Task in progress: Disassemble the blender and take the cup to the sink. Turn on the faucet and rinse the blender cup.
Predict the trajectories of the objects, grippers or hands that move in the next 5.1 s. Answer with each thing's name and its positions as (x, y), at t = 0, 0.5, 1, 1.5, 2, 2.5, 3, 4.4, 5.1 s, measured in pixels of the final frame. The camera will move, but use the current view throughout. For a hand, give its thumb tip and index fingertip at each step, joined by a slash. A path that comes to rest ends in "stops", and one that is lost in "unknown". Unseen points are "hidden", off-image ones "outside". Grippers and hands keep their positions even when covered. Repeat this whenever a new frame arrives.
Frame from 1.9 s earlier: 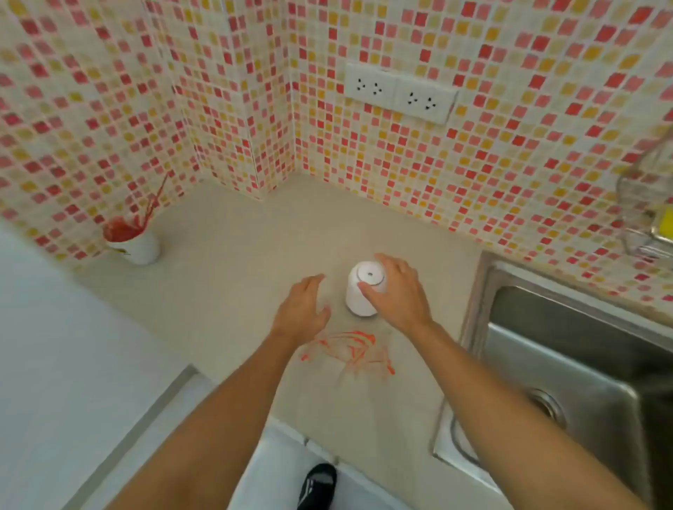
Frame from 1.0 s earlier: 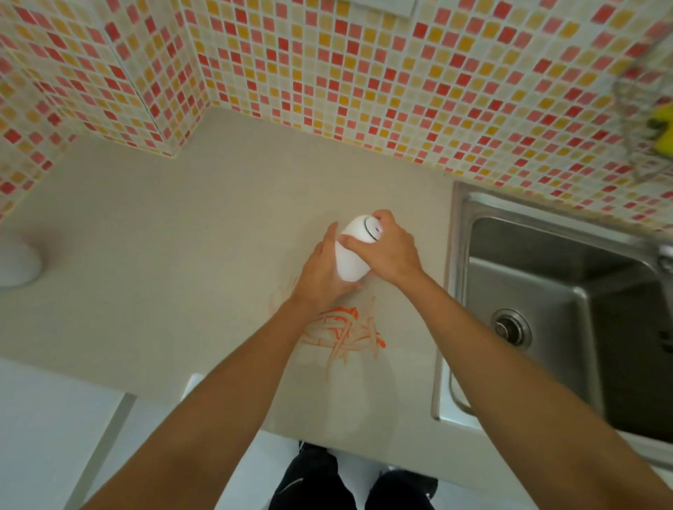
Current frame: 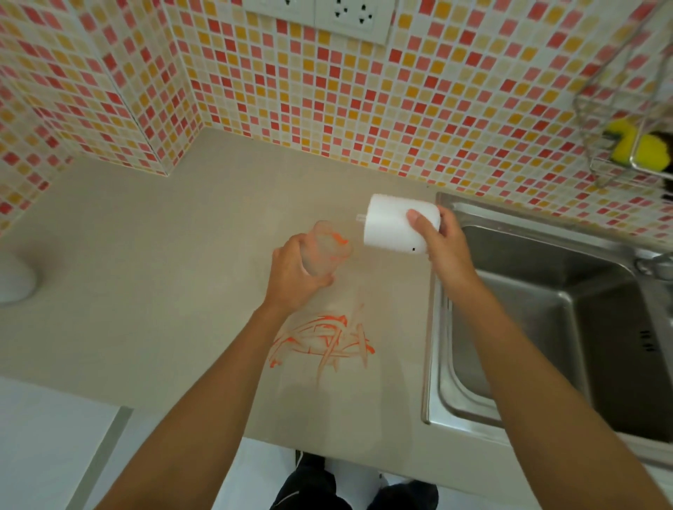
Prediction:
white blender motor body: (401, 224) (390, 260) (381, 266) stops
clear blender cup: (323, 249) (321, 256) (337, 286) (497, 361) (503, 365) (509, 360) (522, 355) outside outside
left hand: (337, 278)/(308, 238) (338, 285)/(308, 244) (358, 308)/(331, 266) (503, 392)/(491, 340) (499, 382)/(503, 346) (491, 377)/(513, 340) (520, 377)/(511, 334) outside outside
right hand: (409, 215)/(419, 207) (370, 285)/(398, 248) (381, 304)/(418, 251) (534, 400)/(540, 378) (574, 416)/(569, 430) (573, 419)/(565, 425) (572, 414)/(566, 404) (662, 295)/(644, 278) (662, 283)/(661, 267)

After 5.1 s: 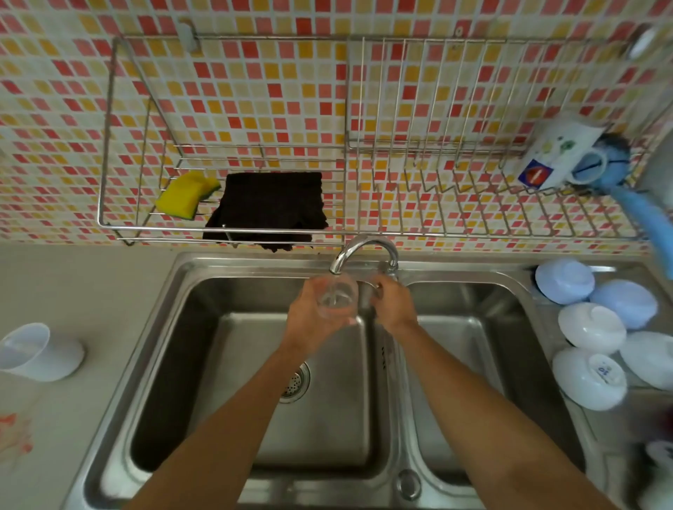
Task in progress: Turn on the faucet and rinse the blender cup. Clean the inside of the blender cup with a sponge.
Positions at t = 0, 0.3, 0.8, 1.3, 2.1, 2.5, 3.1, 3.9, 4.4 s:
clear blender cup: (335, 298) (328, 299) (327, 298) (325, 305) (288, 371) (277, 372) (220, 351) (135, 318) (175, 320)
yellow and green sponge: (186, 195) (186, 195) (186, 195) (186, 195) (186, 195) (186, 195) (186, 195) (148, 165) (190, 313)
left hand: (360, 321)/(342, 286) (353, 322)/(330, 283) (350, 322)/(330, 284) (346, 331)/(320, 293) (296, 385)/(280, 353) (296, 376)/(273, 357) (237, 378)/(213, 336) (143, 346)/(125, 295) (179, 345)/(169, 286)
right hand: (371, 297)/(369, 280) (395, 282)/(396, 278) (373, 363)/(386, 332) (386, 370)/(383, 335) (389, 372)/(386, 334) (389, 373)/(386, 335) (254, 305)/(251, 282) (137, 174)/(150, 152) (189, 329)/(174, 294)

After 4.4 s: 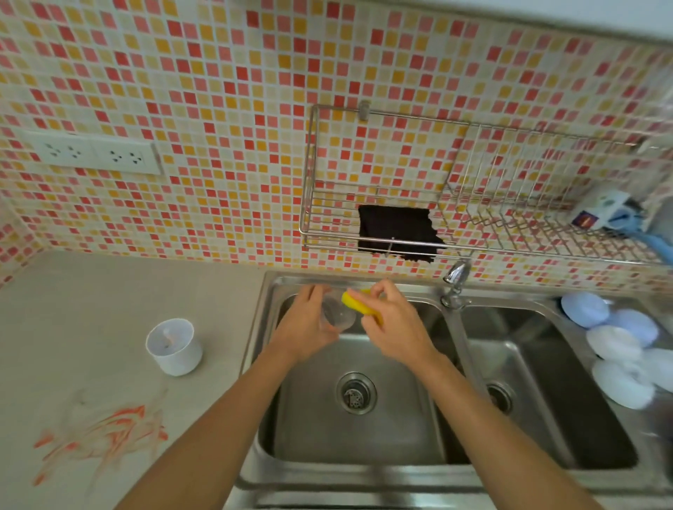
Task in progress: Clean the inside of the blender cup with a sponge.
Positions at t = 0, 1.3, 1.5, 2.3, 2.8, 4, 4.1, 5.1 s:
clear blender cup: (338, 311) (358, 308) (363, 309) (356, 298) (347, 293) (355, 291) (353, 290) (364, 302)
yellow and green sponge: (360, 304) (372, 329) (365, 315) (364, 307) (355, 314) (359, 302) (357, 301) (363, 319)
left hand: (343, 332)/(331, 285) (360, 322)/(359, 291) (367, 323)/(366, 291) (366, 324)/(354, 277) (352, 315)/(348, 271) (361, 315)/(349, 263) (367, 317)/(345, 264) (362, 318)/(369, 280)
right hand: (368, 313)/(351, 287) (375, 342)/(362, 322) (388, 332)/(366, 318) (379, 316)/(366, 314) (359, 311)/(347, 300) (375, 305)/(366, 306) (373, 308)/(362, 304) (371, 320)/(357, 313)

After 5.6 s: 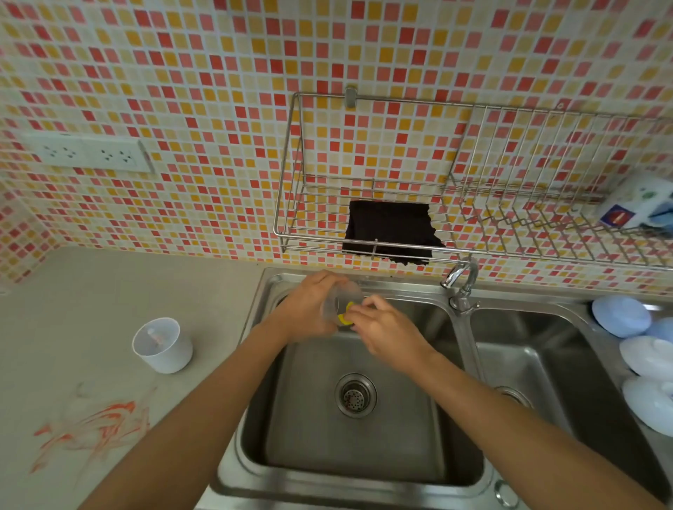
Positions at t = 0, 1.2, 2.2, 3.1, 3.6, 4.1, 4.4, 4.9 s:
clear blender cup: (343, 303) (342, 303) (340, 293) (340, 309) (329, 303) (326, 313) (335, 309) (325, 324)
left hand: (342, 324)/(348, 278) (336, 320)/(348, 278) (342, 316)/(334, 274) (334, 330)/(341, 286) (333, 327)/(329, 274) (332, 327)/(336, 283) (330, 327)/(342, 283) (331, 351)/(337, 298)
right hand: (358, 329)/(347, 324) (346, 323)/(335, 311) (345, 317)/(334, 303) (364, 328)/(345, 314) (345, 332)/(338, 325) (348, 333)/(328, 327) (350, 333)/(331, 325) (353, 340)/(338, 332)

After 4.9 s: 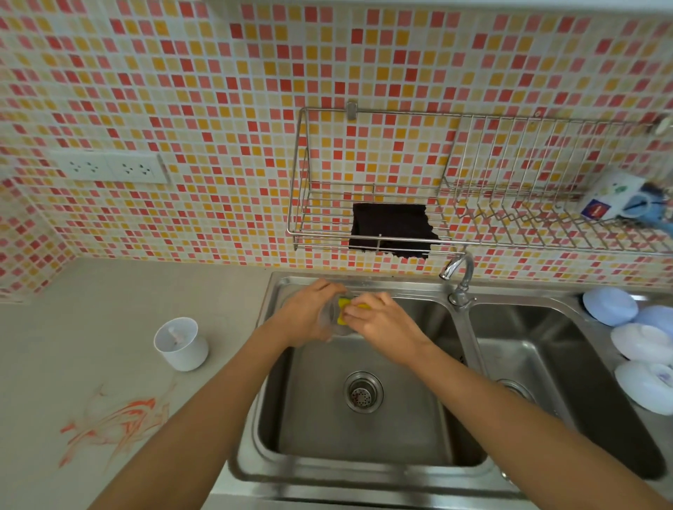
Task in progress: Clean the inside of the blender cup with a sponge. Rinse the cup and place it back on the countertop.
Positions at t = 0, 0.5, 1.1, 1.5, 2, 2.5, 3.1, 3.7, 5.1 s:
clear blender cup: (336, 313) (338, 296) (326, 303) (326, 300) (319, 303) (310, 306) (316, 299) (373, 302) (443, 301)
yellow and green sponge: (347, 309) (347, 301) (339, 308) (333, 307) (329, 311) (332, 291) (330, 221) (339, 225) (339, 225)
left hand: (343, 337)/(346, 291) (350, 327)/(332, 269) (332, 322)/(331, 281) (334, 321)/(335, 281) (319, 326)/(325, 283) (312, 327)/(318, 283) (319, 320)/(322, 276) (380, 326)/(370, 277) (458, 320)/(444, 291)
right hand: (362, 328)/(348, 322) (356, 316)/(346, 311) (355, 322)/(336, 318) (351, 334)/(331, 319) (342, 330)/(321, 320) (334, 297)/(324, 287) (326, 207)/(331, 216) (471, 294)/(469, 287) (450, 322)/(435, 308)

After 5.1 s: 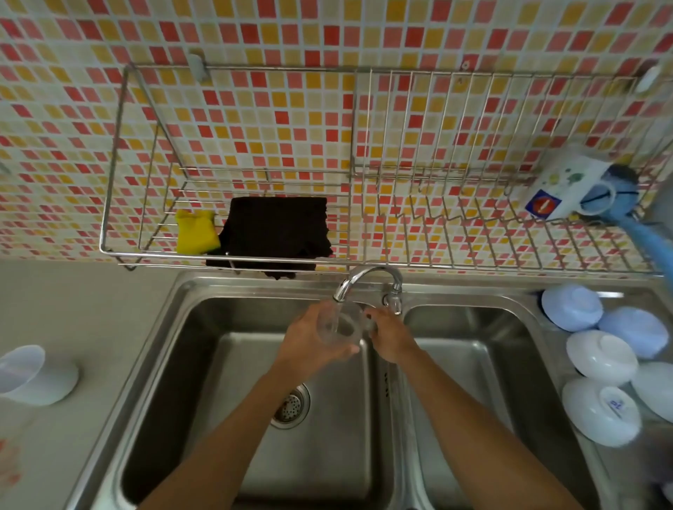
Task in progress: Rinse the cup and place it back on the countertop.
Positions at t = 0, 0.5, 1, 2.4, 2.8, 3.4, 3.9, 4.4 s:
clear blender cup: (340, 325) (344, 329) (337, 338) (239, 453) (236, 446) (215, 416) (142, 427) (22, 440)
left hand: (356, 350)/(342, 312) (360, 358)/(341, 315) (356, 364)/(333, 318) (234, 493)/(243, 435) (218, 481)/(244, 429) (209, 449)/(239, 411) (164, 447)/(142, 400) (44, 455)/(9, 421)
right hand: (375, 334)/(361, 315) (382, 312)/(380, 312) (398, 308)/(394, 307) (299, 485)/(303, 460) (300, 483)/(304, 488) (296, 478)/(308, 445) (292, 483)/(308, 447) (157, 428)/(177, 398)

